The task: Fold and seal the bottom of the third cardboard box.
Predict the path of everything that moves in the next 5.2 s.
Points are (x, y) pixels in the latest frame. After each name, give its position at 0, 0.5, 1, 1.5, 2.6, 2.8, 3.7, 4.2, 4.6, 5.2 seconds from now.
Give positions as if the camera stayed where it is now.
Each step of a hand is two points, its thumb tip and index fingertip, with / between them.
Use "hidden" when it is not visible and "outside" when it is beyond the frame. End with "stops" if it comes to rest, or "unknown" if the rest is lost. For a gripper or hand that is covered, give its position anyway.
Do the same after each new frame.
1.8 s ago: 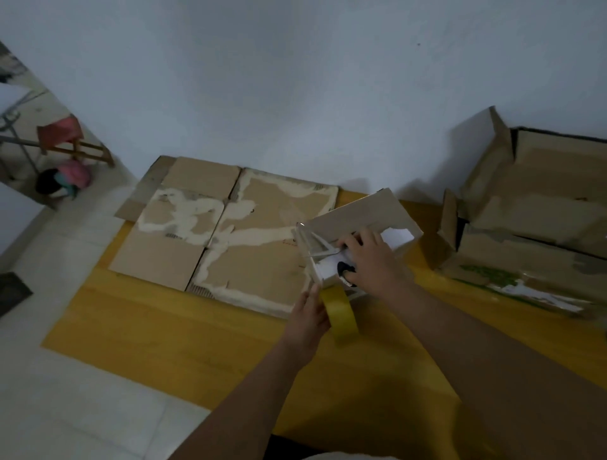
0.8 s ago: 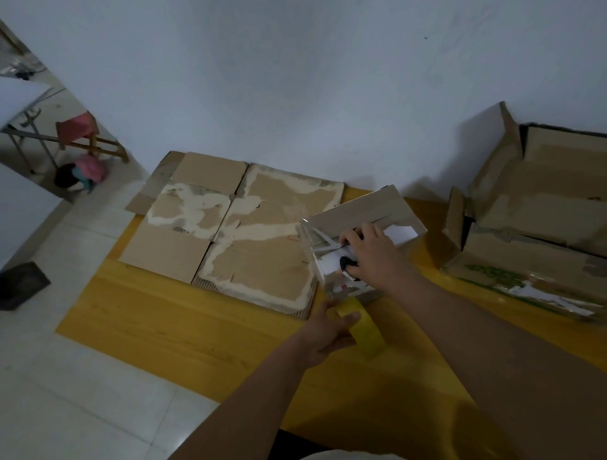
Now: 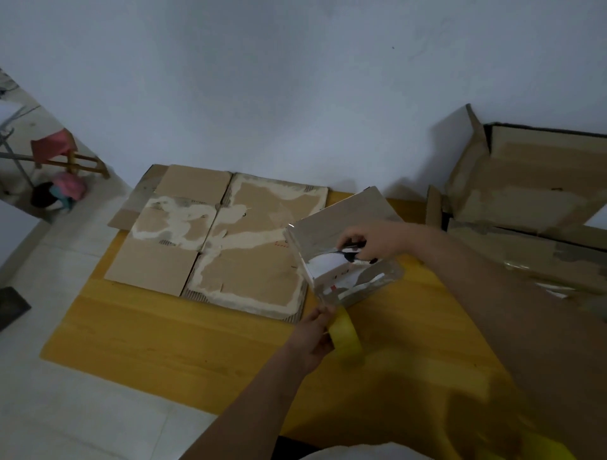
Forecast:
small cardboard box with white label: (344, 242) (344, 242) (344, 242) (344, 242) (344, 242) (344, 242) (354, 246) (324, 219) stops
yellow tape roll: (344, 335) (346, 336) (345, 335) (345, 338) (300, 339) stops
black-handled scissors: (345, 251) (360, 289) (352, 290) (355, 293) (375, 347) (367, 356) (375, 353) stops
left hand: (334, 310)/(338, 313) (333, 310)/(340, 312) (335, 308)/(341, 307) (332, 306)/(331, 307) (272, 340)/(275, 333) (275, 347)/(270, 338) (318, 229)/(327, 228) (300, 230)/(311, 220) (306, 228)/(314, 219) (306, 228)/(314, 222)
right hand: (353, 258)/(337, 248) (371, 299)/(358, 289) (365, 291)/(350, 286) (367, 304)/(357, 292) (374, 361)/(380, 341) (369, 373)/(378, 341) (362, 253)/(355, 256) (353, 213)/(349, 222) (352, 260)/(340, 261) (331, 266)/(329, 266)

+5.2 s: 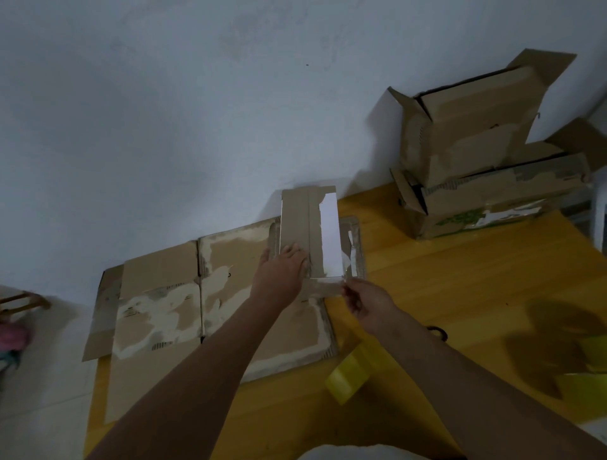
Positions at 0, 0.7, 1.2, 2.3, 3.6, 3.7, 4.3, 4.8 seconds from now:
left hand: (303, 259)/(305, 250) (316, 272)/(301, 259) (315, 277)/(300, 255) (348, 276)/(323, 244) (352, 282)/(322, 244) (351, 283)/(322, 245) (348, 282)/(323, 245) (341, 284)/(330, 235)
right hand: (343, 284)/(341, 284) (369, 289)/(378, 289) (351, 277)/(337, 286) (377, 271)/(387, 262) (356, 279)/(351, 274) (364, 281)/(355, 279) (338, 257)/(344, 272) (342, 258)/(344, 263)

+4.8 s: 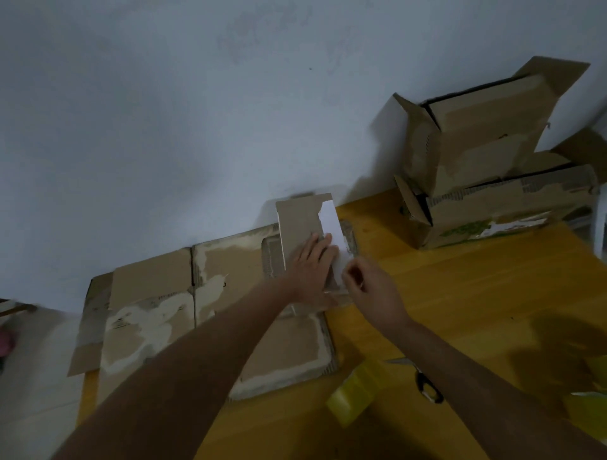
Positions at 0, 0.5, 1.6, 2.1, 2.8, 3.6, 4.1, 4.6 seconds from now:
small cardboard box with white label: (310, 248) (307, 254) (305, 253) (309, 251) (310, 252) (310, 249) (316, 253) (321, 284)
left hand: (343, 299)/(331, 246) (251, 298)/(259, 301) (267, 297)/(269, 302) (281, 292)/(280, 291) (302, 297)/(280, 262) (282, 266)/(275, 257) (298, 288)/(285, 264) (277, 326)/(280, 314)
right hand: (345, 272)/(347, 278) (304, 296)/(317, 278) (277, 308)/(318, 290) (303, 297)/(317, 290) (329, 288)/(323, 286) (326, 287)/(316, 283) (331, 287)/(326, 288) (336, 218)/(337, 231)

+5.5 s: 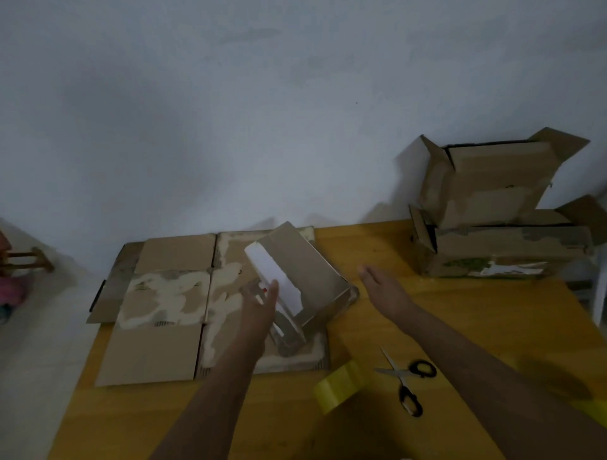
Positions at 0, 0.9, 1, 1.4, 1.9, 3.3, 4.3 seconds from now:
small cardboard box with white label: (298, 282) (334, 274) (334, 274) (334, 274) (334, 274) (334, 274) (340, 266)
yellow tape roll: (340, 386) (340, 386) (340, 386) (330, 394) (360, 380) (413, 323) (364, 338)
left hand: (277, 281)/(255, 280) (283, 354)/(288, 354) (290, 379)/(295, 383) (314, 401)/(333, 417) (330, 382)/(338, 382) (304, 302)/(293, 306) (292, 268)/(269, 266)
right hand: (360, 266)/(356, 270) (334, 340)/(329, 337) (320, 360)/(321, 352) (317, 388)/(334, 390) (350, 369)/(361, 375) (375, 302)/(396, 306) (335, 303)/(360, 326)

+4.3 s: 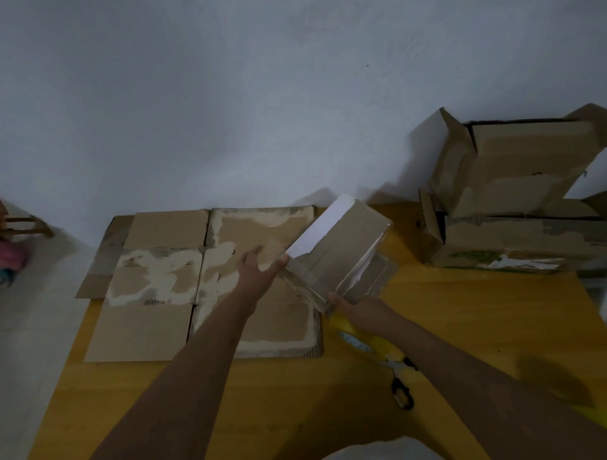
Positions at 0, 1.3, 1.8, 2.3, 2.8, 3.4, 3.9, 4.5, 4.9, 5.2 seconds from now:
yellow tape roll: (358, 334) (355, 334) (355, 334) (355, 334) (365, 339) (385, 351) (387, 351) (386, 350) (371, 355) (325, 368)
black-handled scissors: (396, 372) (410, 374) (400, 298) (335, 278) (335, 277) (336, 270) (378, 298) (367, 302) (373, 317) (378, 339)
left hand: (286, 254)/(262, 249) (329, 306)/(333, 288) (329, 299)/(333, 289) (286, 329)/(285, 323) (357, 328)/(334, 313) (363, 332)/(358, 335) (363, 332)/(358, 334) (360, 331)/(358, 334) (332, 355)/(333, 355) (289, 386)/(293, 382)
right hand: (330, 295)/(355, 320) (415, 381)/(425, 365) (391, 300)/(386, 281) (340, 289)/(333, 264) (339, 285)/(331, 264) (344, 284)/(331, 262) (384, 303)/(368, 297) (376, 292)/(360, 300) (386, 321)/(362, 311) (392, 346)/(378, 341)

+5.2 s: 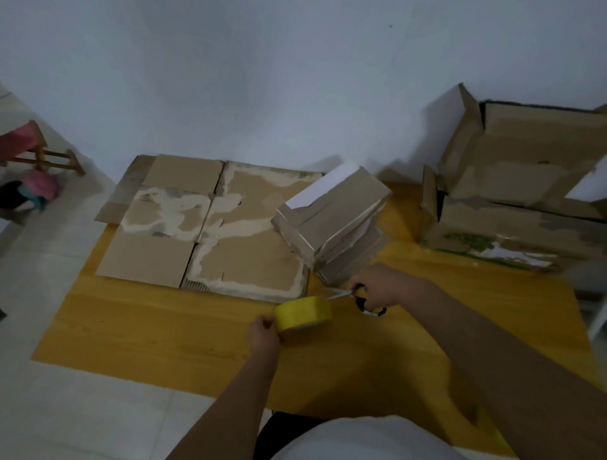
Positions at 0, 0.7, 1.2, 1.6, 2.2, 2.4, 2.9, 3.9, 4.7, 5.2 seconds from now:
small cardboard box with white label: (332, 218) (332, 218) (341, 221) (344, 221) (314, 221) stops
yellow tape roll: (303, 314) (289, 316) stops
black-handled scissors: (355, 294) (365, 307) (368, 298) stops
left hand: (268, 326)/(273, 325) (256, 293)/(255, 287) (298, 212)/(305, 213) (313, 215)/(325, 207) (301, 229)/(308, 212) (302, 230)/(308, 214) (324, 256)/(319, 229) (325, 251)/(321, 225) (324, 256)/(320, 226) (314, 266)/(318, 227)
right hand: (366, 302)/(354, 297) (373, 324)/(384, 306) (333, 264)/(324, 263) (319, 269)/(317, 266) (358, 279)/(354, 280) (352, 261)/(332, 263) (349, 257)/(345, 261) (337, 240)/(339, 247) (331, 267)/(333, 256) (336, 264)/(338, 259)

